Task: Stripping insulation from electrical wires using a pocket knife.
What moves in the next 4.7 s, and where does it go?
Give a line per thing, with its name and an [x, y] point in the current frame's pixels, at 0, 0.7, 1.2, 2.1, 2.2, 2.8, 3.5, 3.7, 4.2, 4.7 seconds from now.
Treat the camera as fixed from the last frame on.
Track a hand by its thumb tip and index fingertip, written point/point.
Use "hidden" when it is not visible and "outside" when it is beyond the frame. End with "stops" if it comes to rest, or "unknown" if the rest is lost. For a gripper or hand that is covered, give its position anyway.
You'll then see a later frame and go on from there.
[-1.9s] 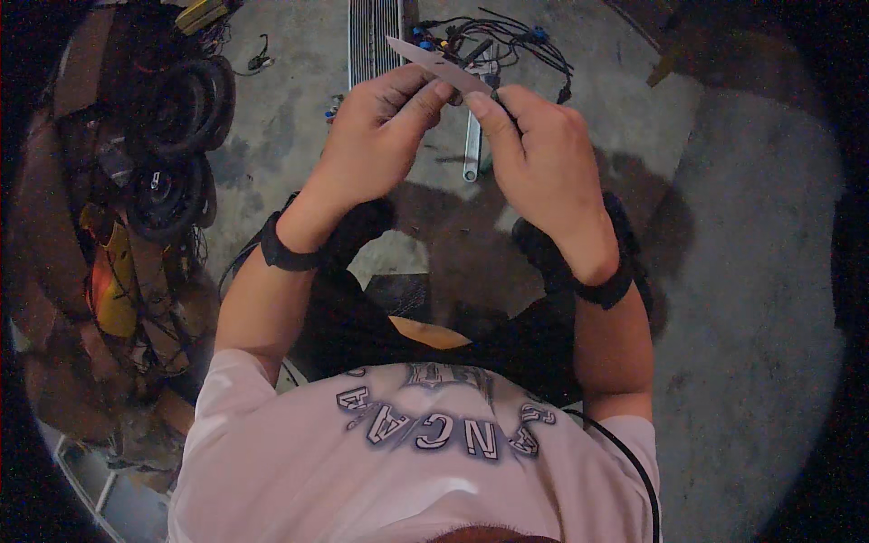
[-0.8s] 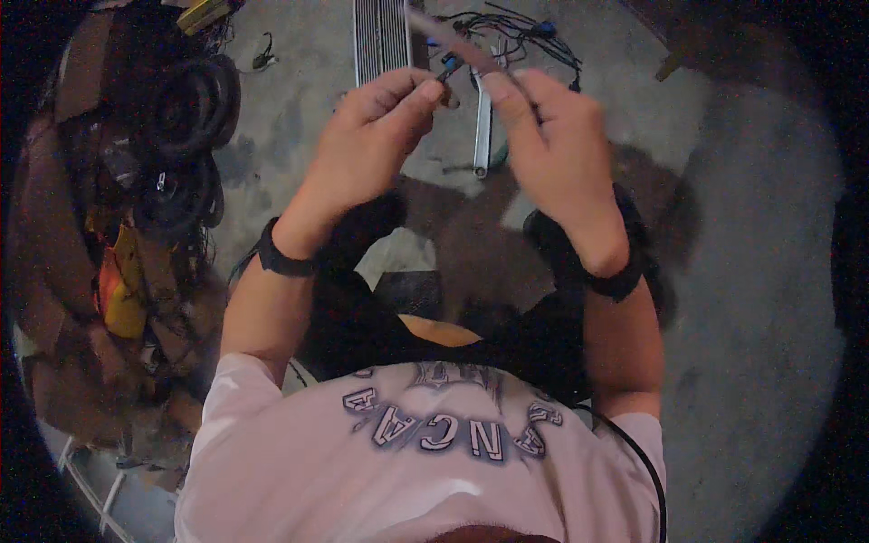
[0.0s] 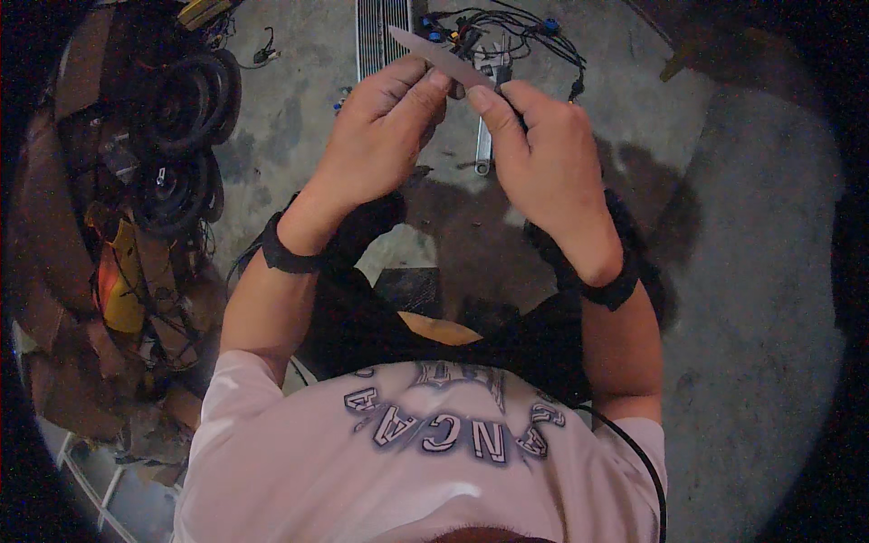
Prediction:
pocket knife with black handle: [478, 81] [490, 66] [507, 44] [491, 116] [494, 115] [497, 117] [503, 127] [505, 123] [507, 135] [515, 130]
short black electrical cable: [448, 69] [451, 53] [429, 45] [452, 105] [452, 105] [455, 104] [472, 123] [472, 118] [473, 127] [506, 143]
left hand: [441, 77]/[455, 92] [444, 57]/[453, 78] [414, 44]/[432, 67] [439, 99]/[454, 121] [435, 101]/[450, 123] [442, 105]/[459, 127] [455, 121]/[473, 143] [457, 119]/[470, 142] [459, 126]/[471, 151] [496, 146]/[498, 168]
right hand: [483, 98]/[508, 123] [497, 77]/[516, 109] [516, 68]/[537, 99] [491, 136]/[518, 159] [492, 136]/[521, 161] [496, 136]/[516, 161] [505, 146]/[525, 168] [507, 139]/[523, 164] [511, 151]/[524, 176] [523, 149]/[529, 169]

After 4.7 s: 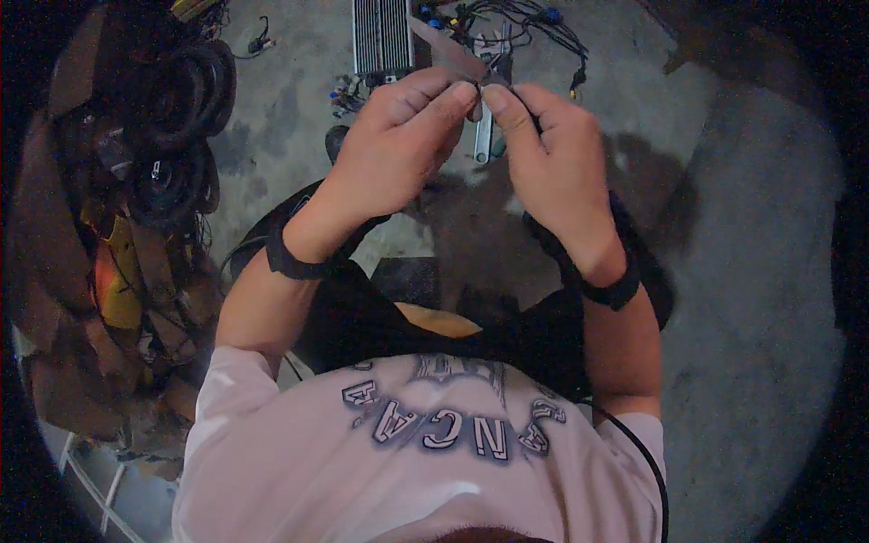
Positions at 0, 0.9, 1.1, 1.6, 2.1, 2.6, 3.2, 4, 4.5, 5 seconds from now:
pocket knife with black handle: [489, 77] [545, 4] [546, 37] [561, 67] [508, 126] [515, 109] outside [508, 15] [510, 31] [495, 44]
short black electrical cable: [477, 87] [476, 44] [475, 76] [489, 107] [484, 116] [486, 106] outside [476, 4] [490, 29] [473, 44]
left hand: [464, 88]/[471, 116] [455, 46]/[475, 77] [463, 76]/[476, 103] [485, 112]/[497, 130] [480, 128]/[486, 137] [479, 114]/[493, 123] outside [470, 3]/[493, 26] [489, 31]/[493, 46] [480, 53]/[486, 59]
right hand: [498, 94]/[510, 121] [509, 14]/[507, 32] [506, 47]/[504, 62] [541, 89]/[539, 123] [511, 151]/[536, 170] [521, 133]/[528, 155] outside/[535, 22] [517, 28]/[524, 55] [512, 46]/[538, 76] [498, 63]/[533, 96]

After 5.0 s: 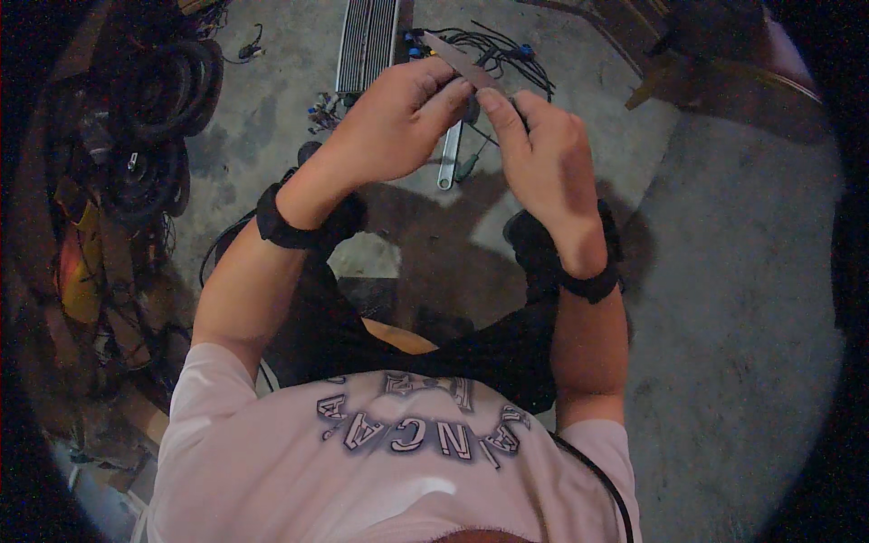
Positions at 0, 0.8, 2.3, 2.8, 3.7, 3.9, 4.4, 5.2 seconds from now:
pocket knife with black handle: [486, 81] [498, 85] [477, 126] [487, 99] [442, 142] [427, 142] [414, 123] [440, 124]
short black electrical cable: [470, 80] [471, 78] [453, 117] [460, 91] [415, 115] [402, 116] [381, 95] [414, 96]
left hand: [476, 89]/[478, 94] [473, 87]/[476, 91] [442, 108]/[451, 128] [450, 84]/[467, 102] [398, 128]/[407, 149] [394, 123]/[393, 148] [373, 103]/[384, 118] [408, 101]/[405, 122]
right hand: [488, 98]/[512, 130] [503, 100]/[520, 134] [480, 142]/[498, 164] [489, 115]/[512, 145] [437, 159]/[463, 179] [423, 159]/[453, 180] [409, 134]/[444, 161] [436, 134]/[463, 156]

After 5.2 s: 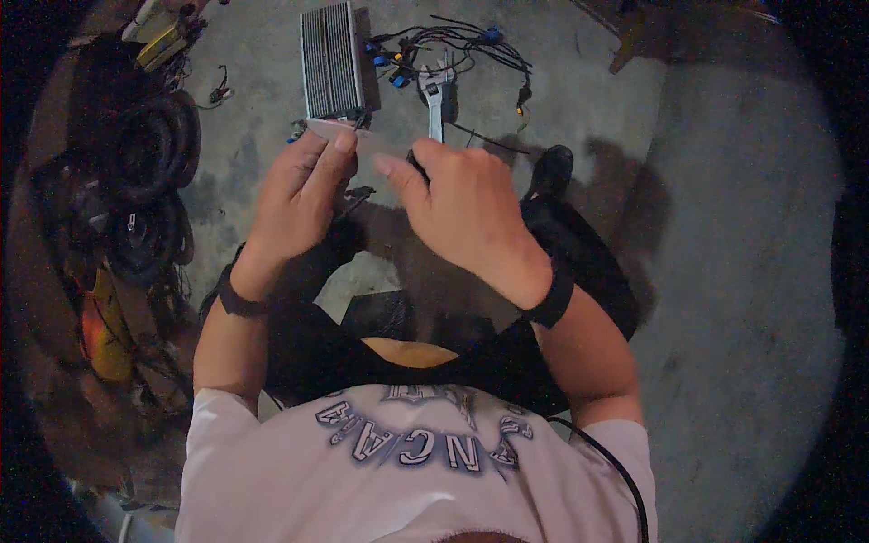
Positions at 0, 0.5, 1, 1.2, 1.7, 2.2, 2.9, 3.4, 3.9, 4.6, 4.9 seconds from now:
pocket knife with black handle: [394, 149] [397, 121] [393, 133] [388, 145] [387, 166] [394, 159] [399, 144] [404, 139] [461, 81] [420, 172] [421, 168]
short black electrical cable: [356, 128] [360, 98] [362, 110] [355, 125] [354, 149] [353, 140] [349, 124] [357, 118] [337, 116] [385, 174] [392, 160]
left hand: [348, 138]/[357, 155] [349, 99]/[365, 127] [345, 117]/[355, 147] [346, 138]/[355, 155] [346, 165]/[356, 164] [349, 159]/[355, 158] [341, 137]/[348, 169] [347, 132]/[357, 158] [320, 128]/[350, 145] [374, 175]/[394, 174] [385, 180]/[393, 181]
right hand: [388, 164]/[428, 176] [392, 134]/[429, 150] [388, 152]/[426, 166] [386, 166]/[424, 177] [384, 188]/[424, 199] [387, 178]/[430, 190] [390, 165]/[437, 178] [396, 161]/[441, 177] [445, 112]/[481, 144] [414, 192]/[453, 205] [416, 188]/[456, 203]

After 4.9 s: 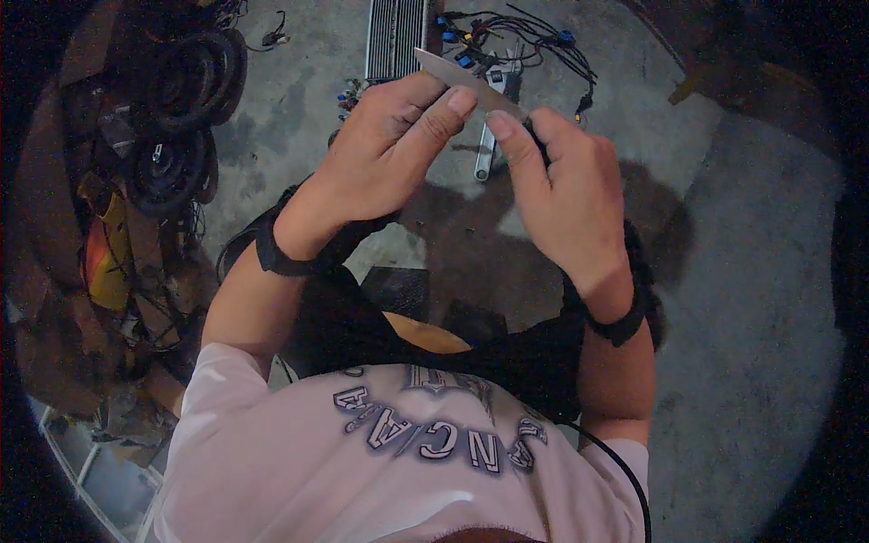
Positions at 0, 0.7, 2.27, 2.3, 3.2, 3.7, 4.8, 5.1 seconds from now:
pocket knife with black handle: [504, 106] [498, 91] [467, 86] [466, 86] [452, 93] [458, 87] [467, 82] [461, 76]
short black electrical cable: [474, 88] [463, 71] [408, 59] [407, 57] [412, 72] [415, 63] [407, 60] [403, 55]
left hand: [465, 105]/[468, 116] [456, 86]/[458, 93] [409, 79]/[417, 82] [409, 78]/[415, 81] [404, 91]/[392, 121] [412, 88]/[406, 98] [415, 83]/[398, 111] [403, 73]/[371, 107]
right hand: [498, 123]/[533, 155] [488, 108]/[531, 142] [453, 109]/[507, 130] [451, 108]/[505, 129] [431, 112]/[484, 141] [439, 105]/[492, 136] [444, 101]/[506, 130] [442, 96]/[504, 128]

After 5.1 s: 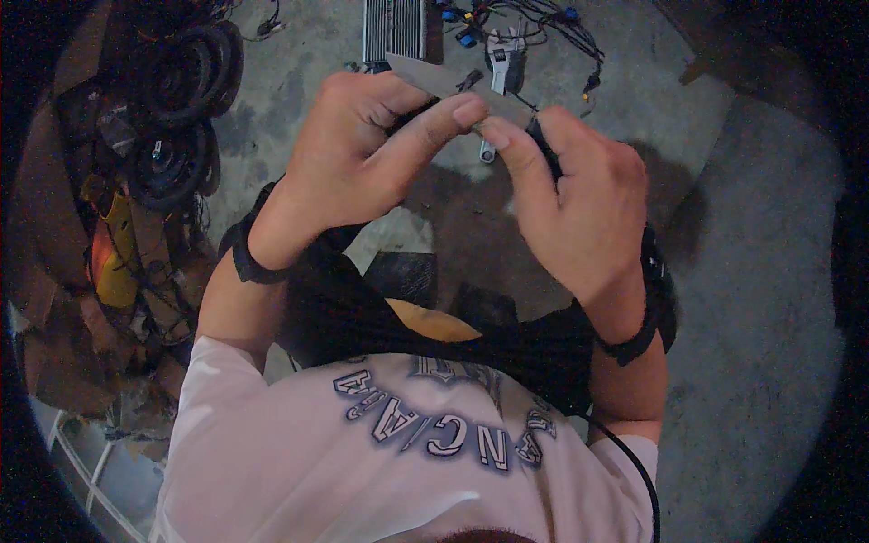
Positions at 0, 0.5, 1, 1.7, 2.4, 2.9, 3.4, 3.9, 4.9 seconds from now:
pocket knife with black handle: [513, 113] [500, 118] [497, 128] [503, 102] [502, 69] [596, 25] [545, 46] [569, 82] [544, 66]
short black electrical cable: [462, 88] [456, 99] [480, 120] [474, 108] [479, 67] [467, 32] [471, 70] [499, 110] [466, 88]
left hand: [466, 111]/[426, 133] [441, 100]/[438, 125] [472, 138]/[442, 154] [460, 110]/[453, 130] [473, 72]/[475, 71] [451, 23]/[457, 40] [456, 71]/[475, 96] [492, 114]/[505, 124] [456, 92]/[477, 110]
right hand: [498, 134]/[545, 161] [485, 142]/[527, 164] [478, 155]/[517, 172] [488, 127]/[523, 144] [497, 83]/[523, 110] [588, 41]/[594, 65] [512, 58]/[507, 75] [534, 85]/[532, 102] [510, 90]/[505, 97]

